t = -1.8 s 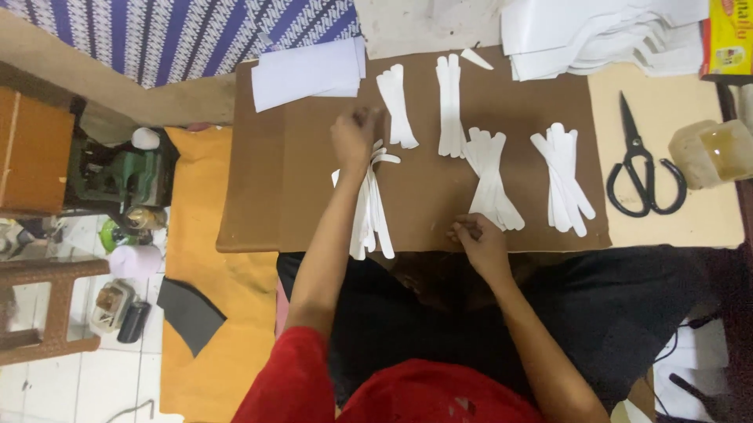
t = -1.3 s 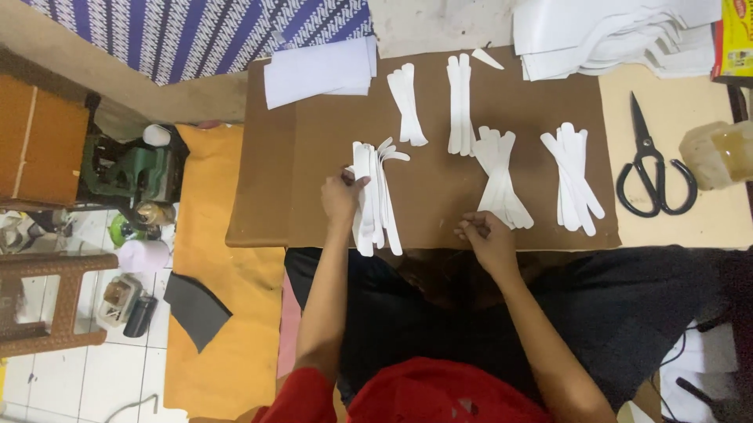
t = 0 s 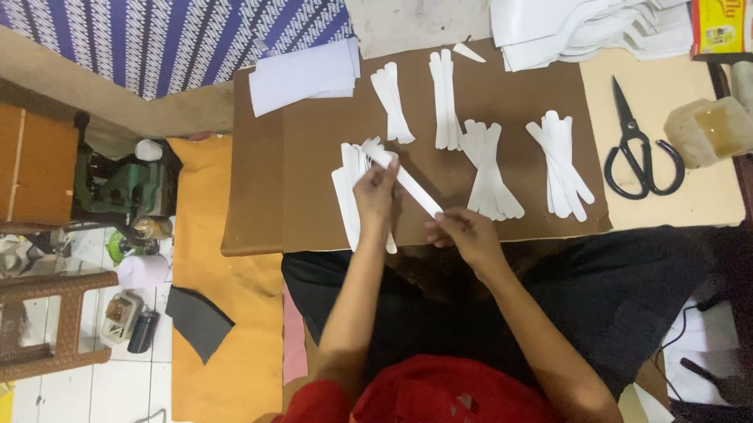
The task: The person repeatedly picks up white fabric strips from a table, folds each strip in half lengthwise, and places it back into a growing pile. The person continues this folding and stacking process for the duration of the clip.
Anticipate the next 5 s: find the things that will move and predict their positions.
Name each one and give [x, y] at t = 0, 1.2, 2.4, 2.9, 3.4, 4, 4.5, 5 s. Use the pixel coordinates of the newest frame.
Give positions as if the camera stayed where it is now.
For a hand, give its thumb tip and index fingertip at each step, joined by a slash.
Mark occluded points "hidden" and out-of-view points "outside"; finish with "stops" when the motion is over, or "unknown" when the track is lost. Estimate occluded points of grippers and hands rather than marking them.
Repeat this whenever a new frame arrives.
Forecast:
white fabric strip: [407, 182] [385, 105] [385, 105] [385, 105] [385, 105] [385, 105] hidden hidden
white fabric strip: hidden [351, 199] [416, 191] [418, 182] [434, 178] [406, 172] [388, 111] [384, 107]
left hand: [394, 164]/[394, 172] [353, 184]/[344, 189] [386, 198]/[390, 196] [382, 183]/[391, 177] [392, 177]/[401, 173] [383, 144]/[383, 148] [377, 85]/[375, 89] [354, 182]/[339, 187]
right hand: [434, 214]/[432, 217] [450, 210]/[449, 207] [452, 178]/[446, 197] [457, 181]/[453, 190] [482, 175]/[485, 189] [433, 207]/[437, 210] [390, 148]/[396, 157] [402, 163]/[403, 178]

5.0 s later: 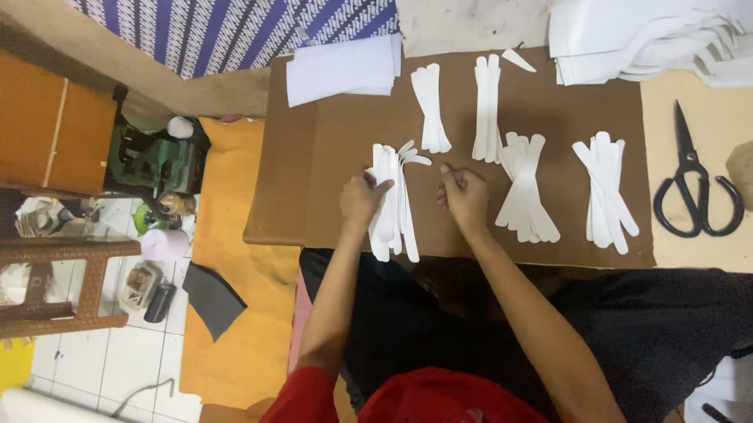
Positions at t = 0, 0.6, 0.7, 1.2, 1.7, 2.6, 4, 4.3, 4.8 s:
white fabric strip: [381, 200] [440, 203] [452, 208] [475, 202] [475, 201] [470, 178] [430, 115] [427, 116] [428, 110]
left hand: [389, 181]/[373, 184] [415, 192]/[402, 196] [429, 199]/[427, 205] [439, 204]/[444, 204] [439, 200]/[444, 202] [433, 160]/[434, 167] [426, 85]/[415, 88] [419, 87]/[411, 92] [387, 192]/[372, 193]
right hand: [443, 168]/[441, 183] [446, 218]/[466, 218] [485, 201]/[498, 217] [519, 203]/[527, 214] [527, 200]/[535, 207] [523, 208]/[525, 217] [426, 158]/[428, 162] [431, 157]/[437, 165] [445, 203]/[445, 199]

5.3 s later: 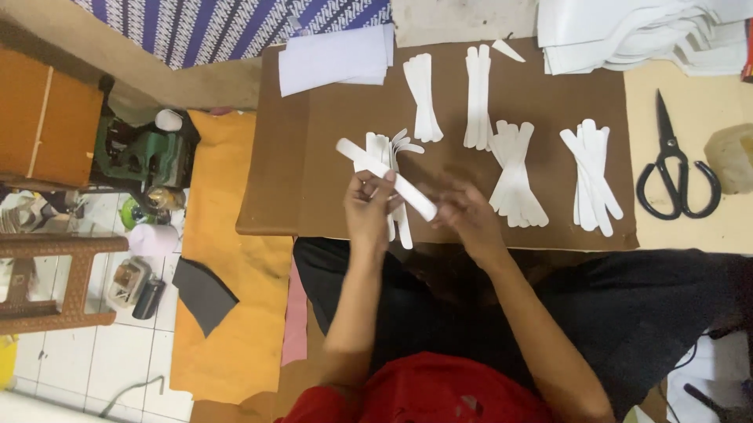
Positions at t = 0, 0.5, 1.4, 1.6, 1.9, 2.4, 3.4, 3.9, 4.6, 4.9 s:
white fabric strip: [387, 177] [447, 191] [432, 153] [428, 118] [426, 117] [424, 102] [424, 102] [424, 102] [424, 102] hidden
white fabric strip: hidden hidden hidden hidden hidden hidden [450, 194] [475, 198] [440, 177] [428, 129]
left hand: [390, 174]/[378, 180] [412, 184]/[404, 197] [417, 129]/[412, 134] [418, 93]/[411, 96] [421, 91]/[409, 92] [399, 89]/[394, 99] [413, 175]/[420, 178] [413, 179]/[423, 178] [416, 142]/[407, 145] [419, 102]/[415, 100]
right hand: [439, 204]/[446, 182] [463, 201]/[470, 198] [444, 199]/[443, 196] [430, 157]/[426, 159] [426, 152]/[425, 159] [431, 163]/[434, 159] [449, 194]/[465, 181] [483, 187]/[487, 182] [454, 212]/[457, 211] [432, 163]/[431, 164]

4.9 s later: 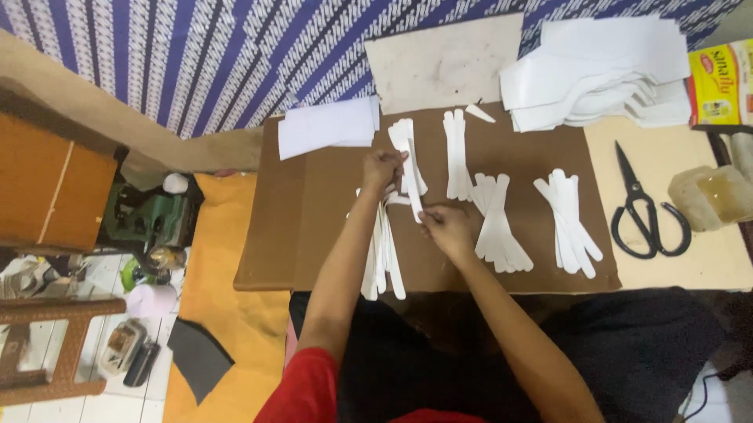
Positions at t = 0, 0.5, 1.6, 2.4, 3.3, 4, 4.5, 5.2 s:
white fabric strip: [411, 182] [406, 157] [405, 155] [405, 155] [405, 155] [405, 155] hidden hidden
white fabric strip: hidden hidden [367, 237] [391, 213] [401, 207] [414, 210] [401, 151] [405, 159]
left hand: [406, 158]/[403, 157] [403, 135]/[393, 130] [371, 223]/[359, 226] [383, 198]/[377, 199] [386, 186]/[380, 194] [410, 195]/[403, 196] [393, 122]/[388, 125] [400, 133]/[395, 135]
right hand: [420, 211]/[420, 212] [412, 191]/[419, 190] [434, 244]/[431, 239] [411, 255]/[422, 236] [429, 256]/[445, 252] [424, 249]/[431, 237] [412, 181]/[411, 179] [413, 188]/[418, 185]

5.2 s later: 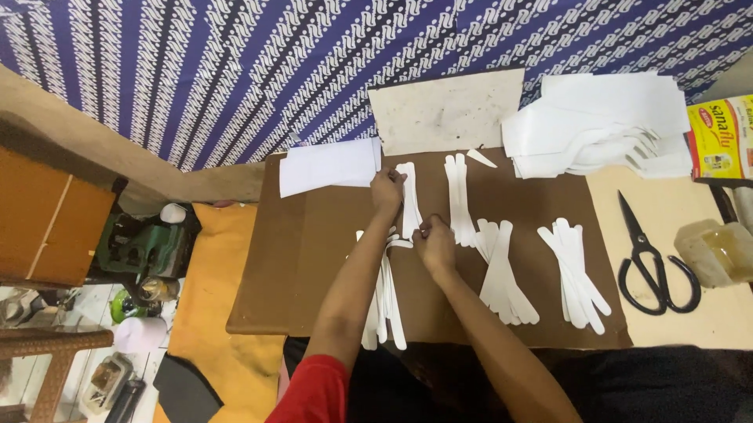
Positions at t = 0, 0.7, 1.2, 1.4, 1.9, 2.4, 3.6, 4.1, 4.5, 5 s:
white fabric strip: hidden [367, 281] [360, 283] [377, 272] [428, 315] [419, 317] [412, 206] stops
left hand: [403, 174]/[398, 175] [378, 257]/[357, 249] [359, 256]/[350, 260] [365, 256]/[362, 268] [391, 308]/[391, 315] [379, 307]/[385, 292] [415, 186]/[406, 188] [370, 262]/[354, 267] [364, 272]/[362, 278] [370, 278]/[360, 277]
right hand: [416, 231]/[422, 228] [436, 276]/[436, 272] [432, 291]/[435, 286] [402, 313]/[415, 274] [461, 314]/[475, 292] [458, 312]/[473, 289] [417, 236]/[423, 237] [429, 288]/[429, 286] [430, 302]/[431, 296] [423, 303]/[428, 298]

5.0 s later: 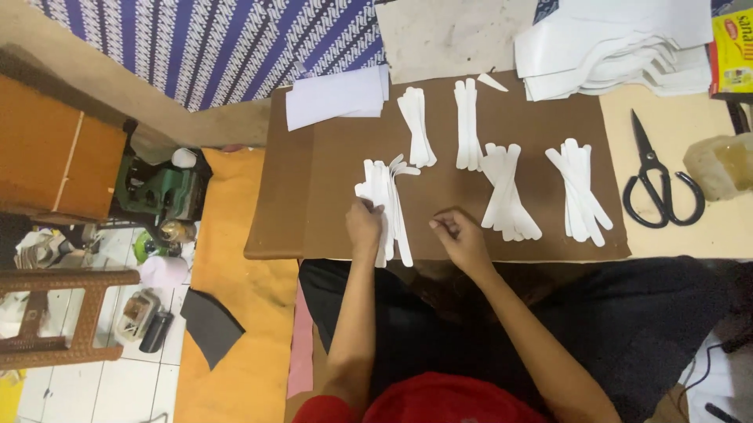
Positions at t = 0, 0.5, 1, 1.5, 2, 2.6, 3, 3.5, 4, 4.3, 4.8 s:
white fabric strip: [375, 211] [401, 185] [416, 185] [411, 166] [417, 136] [418, 133] [418, 133] [418, 133] [418, 133] [418, 133] hidden
white fabric strip: hidden hidden hidden hidden hidden hidden [369, 219] [420, 201] [420, 204] [415, 161] [416, 135]
left hand: [379, 207]/[369, 206] [404, 186]/[398, 190] [411, 184]/[407, 190] [405, 169]/[402, 178] [414, 128]/[410, 136] [372, 165]/[371, 174] [368, 203]/[362, 209] [408, 201]/[401, 205] [401, 201]/[400, 208] [410, 151]/[402, 155] [410, 124]/[399, 126]
right hand: [430, 221]/[434, 218] [428, 203]/[466, 171] [463, 182]/[482, 158] [462, 180]/[466, 179] [427, 174]/[426, 179] [430, 194]/[433, 194] [438, 218]/[437, 216] [444, 193]/[445, 202] [449, 199]/[446, 210] [448, 224]/[452, 215] [453, 222]/[452, 216]

